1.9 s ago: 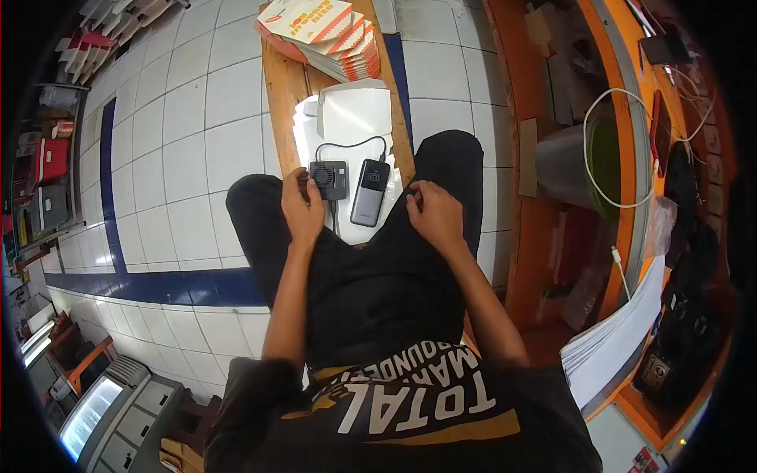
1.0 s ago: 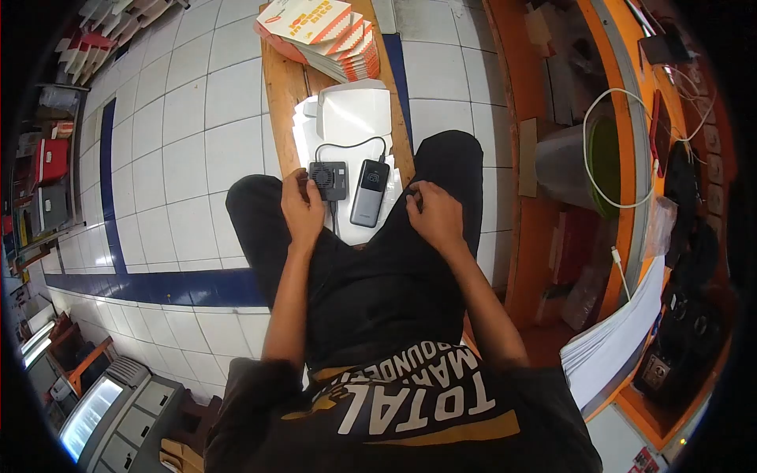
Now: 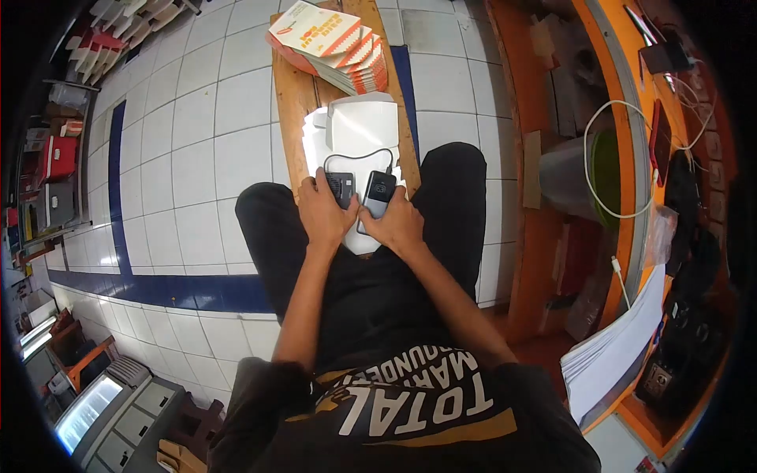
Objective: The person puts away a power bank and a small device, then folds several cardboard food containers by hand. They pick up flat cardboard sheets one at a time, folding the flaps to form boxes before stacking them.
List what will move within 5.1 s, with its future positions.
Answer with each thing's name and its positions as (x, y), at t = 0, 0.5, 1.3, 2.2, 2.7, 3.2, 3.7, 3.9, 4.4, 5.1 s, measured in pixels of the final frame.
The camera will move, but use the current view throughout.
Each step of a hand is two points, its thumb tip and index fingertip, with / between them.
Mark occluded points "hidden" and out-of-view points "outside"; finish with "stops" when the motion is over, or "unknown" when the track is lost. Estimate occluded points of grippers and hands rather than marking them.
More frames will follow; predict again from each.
black and silver power bank: (377, 199) (369, 207) (353, 291) (429, 291) (447, 332) (423, 343) (412, 333) (410, 331) (385, 329) (401, 316)
small dark gray vented device: (338, 189) (334, 208) (310, 297) (393, 316) (407, 349) (367, 359) (365, 366) (365, 361) (342, 360) (383, 331)
left hand: (351, 196)/(320, 169) (335, 210)/(338, 192) (294, 319)/(324, 269) (387, 357)/(427, 280) (403, 378)/(453, 315) (357, 386)/(411, 338) (346, 395)/(403, 360) (345, 390)/(401, 353) (336, 393)/(373, 339) (390, 351)/(370, 316)
right hand: (364, 210)/(397, 198) (363, 219)/(385, 198) (350, 319)/(364, 279) (440, 298)/(432, 284) (439, 301)/(438, 296) (435, 309)/(434, 307) (434, 304)/(436, 304) (435, 305)/(434, 303) (419, 319)/(419, 314) (423, 313)/(428, 308)

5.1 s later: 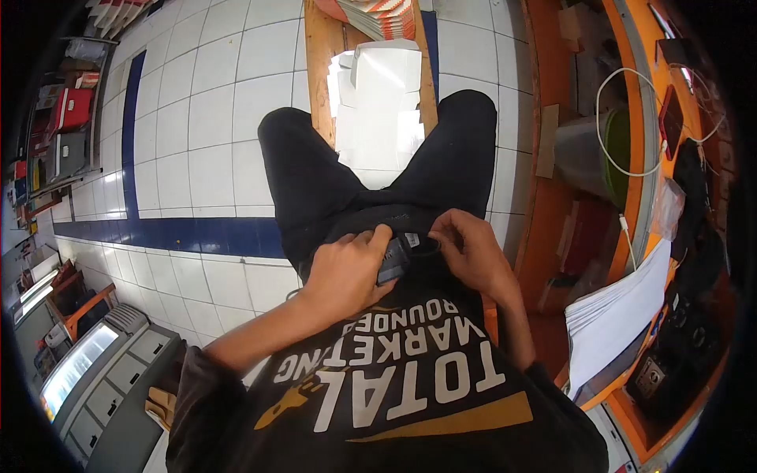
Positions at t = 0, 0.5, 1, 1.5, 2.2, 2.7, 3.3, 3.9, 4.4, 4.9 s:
black and silver power bank: (409, 241) (390, 243) (372, 245) (366, 233) (350, 243) (348, 234) hidden hidden hidden hidden
small dark gray vented device: (389, 257) (368, 246) (361, 268) (365, 261) (358, 267) (343, 253) (336, 252) (346, 259) (327, 278) (325, 271)
left hand: (394, 278)/(378, 236) (368, 276)/(357, 223) (357, 295)/(355, 252) (357, 288)/(350, 252) (345, 292)/(344, 261) (325, 269)/(309, 259) (327, 274)/(306, 255) (322, 273)/(316, 263) (312, 258)/(295, 263) (310, 254)/(296, 264)
right hand: (432, 239)/(437, 236) (422, 278)/(421, 266) (398, 238)/(404, 215) (387, 247)/(377, 214) (379, 246)/(369, 216) (384, 242)/(370, 210) (382, 237)/(367, 206) (359, 276)/(341, 243) (346, 287)/(322, 256) (352, 276)/(320, 251)

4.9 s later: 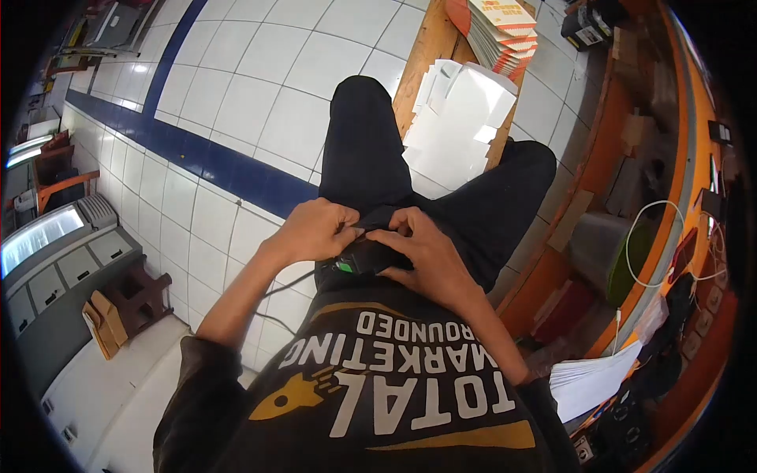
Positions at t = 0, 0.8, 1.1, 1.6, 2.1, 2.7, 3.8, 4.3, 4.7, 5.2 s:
small dark gray vented device: (369, 257) (383, 244) (378, 245) (373, 246) (378, 252) (369, 247) (376, 265) (369, 266) (363, 266) (376, 255)
left hand: (355, 232)/(336, 236) (388, 253)/(361, 234) (385, 259)/(364, 235) (381, 262)/(363, 236) (386, 268)/(375, 238) (377, 274)/(376, 242) (360, 229)/(344, 235) (360, 236)/(342, 241) (361, 232)/(344, 239) (370, 274)/(363, 237)
right hand: (392, 271)/(375, 236) (400, 258)/(398, 224) (406, 239)/(402, 226) (398, 241)/(388, 226) (406, 241)/(398, 229) (421, 241)/(410, 228) (388, 277)/(386, 245) (391, 280)/(378, 242) (382, 279)/(371, 241) (395, 262)/(392, 229)

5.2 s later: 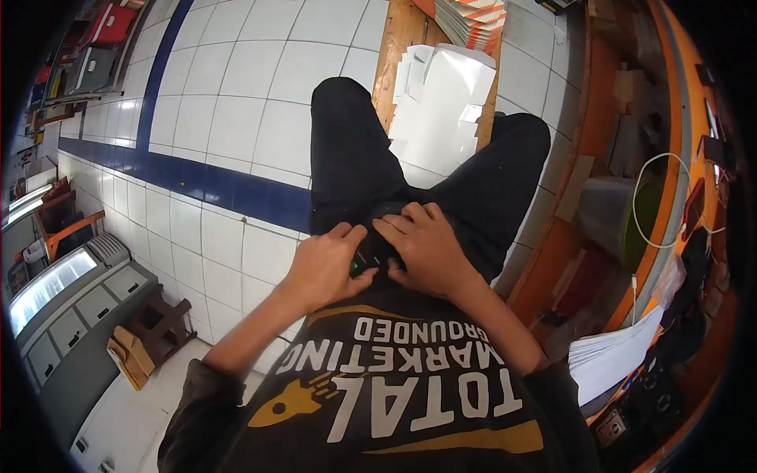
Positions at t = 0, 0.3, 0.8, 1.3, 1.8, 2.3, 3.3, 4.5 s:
small dark gray vented device: (371, 253) (366, 255) (369, 261) (377, 253) (385, 246) (392, 239) (386, 241) hidden
left hand: (368, 273)/(357, 237) (364, 270)/(351, 243) (364, 275)/(367, 242) (374, 257)/(380, 241) (379, 258)/(379, 235) (372, 256)/(375, 224) (374, 252)/(367, 223) (377, 262)/(377, 239)
right hand: (392, 258)/(383, 226) (404, 228)/(400, 214) (408, 236)/(398, 223) (416, 228)/(413, 215) (413, 230)/(412, 224) (409, 259)/(417, 256) (400, 271)/(407, 270) (414, 239)/(414, 212)

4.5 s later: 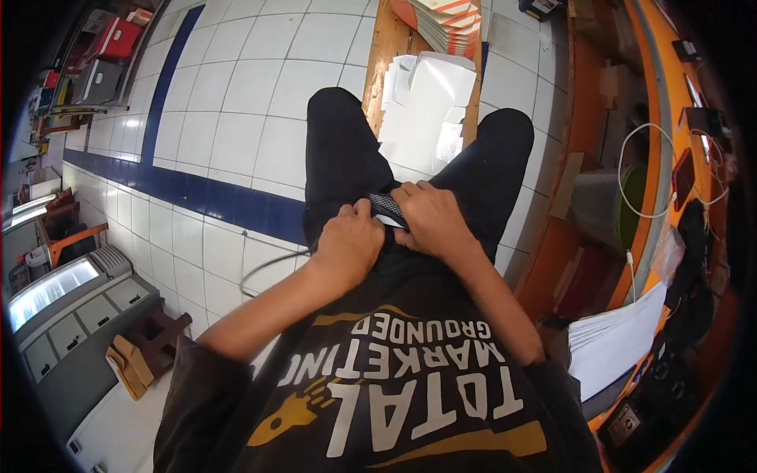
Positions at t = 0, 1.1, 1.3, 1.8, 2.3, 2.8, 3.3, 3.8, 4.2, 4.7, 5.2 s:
black and silver power bank: (388, 221) hidden hidden (373, 216) hidden hidden hidden hidden hidden hidden hidden
small dark gray vented device: hidden hidden (368, 239) (369, 244) (367, 252) (362, 252) (358, 252) (358, 252) hidden hidden hidden
printed cardboard food box sheet: (431, 116) (431, 116) (431, 116) (431, 116) (431, 116) (431, 116) (431, 116) (430, 118) (425, 112) (436, 102) (468, 80)
left hand: (368, 254)/(367, 232) (361, 250)/(364, 234) (354, 256)/(352, 230) (353, 257)/(355, 229) (358, 269)/(345, 252) (304, 278)/(299, 263) (325, 247)/(319, 247) (404, 104)/(397, 101) (401, 81)/(401, 97) (418, 93)/(414, 93) (422, 83)/(422, 85)
right hand: (402, 230)/(401, 203) (423, 141)/(432, 133) (400, 182)/(408, 167) (383, 205)/(383, 198) (378, 227)/(381, 221) (329, 262)/(333, 256) (405, 233)/(398, 225) (403, 75)/(422, 78) (399, 105)/(407, 95) (423, 101)/(421, 99) (463, 88)/(458, 83)

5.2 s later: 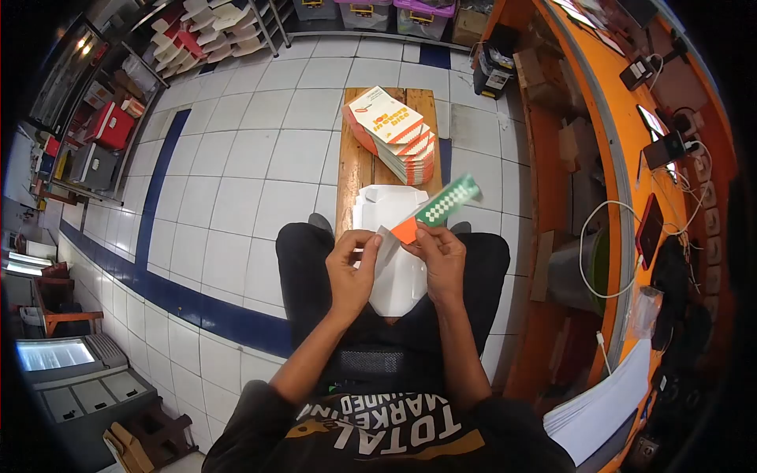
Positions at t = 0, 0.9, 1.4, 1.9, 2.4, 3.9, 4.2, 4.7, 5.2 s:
printed cardboard food box sheet: (423, 219) (455, 260) (448, 235) (459, 257) (466, 249) (401, 281) (394, 230) (406, 230) (373, 249)
left hand: (378, 239)/(378, 240) (405, 256)/(406, 253) (378, 233)/(368, 224) (388, 247)/(379, 232) (413, 272)/(413, 260) (380, 250)/(374, 247) (367, 245)/(358, 221) (389, 264)/(379, 265) (392, 267)/(394, 270)
right hand: (418, 231)/(414, 224) (417, 264)/(435, 242) (394, 268)/(399, 246) (393, 252)/(403, 226) (426, 250)/(429, 234) (423, 271)/(434, 254) (420, 254)/(430, 239) (409, 264)/(407, 261) (406, 274)/(408, 272)

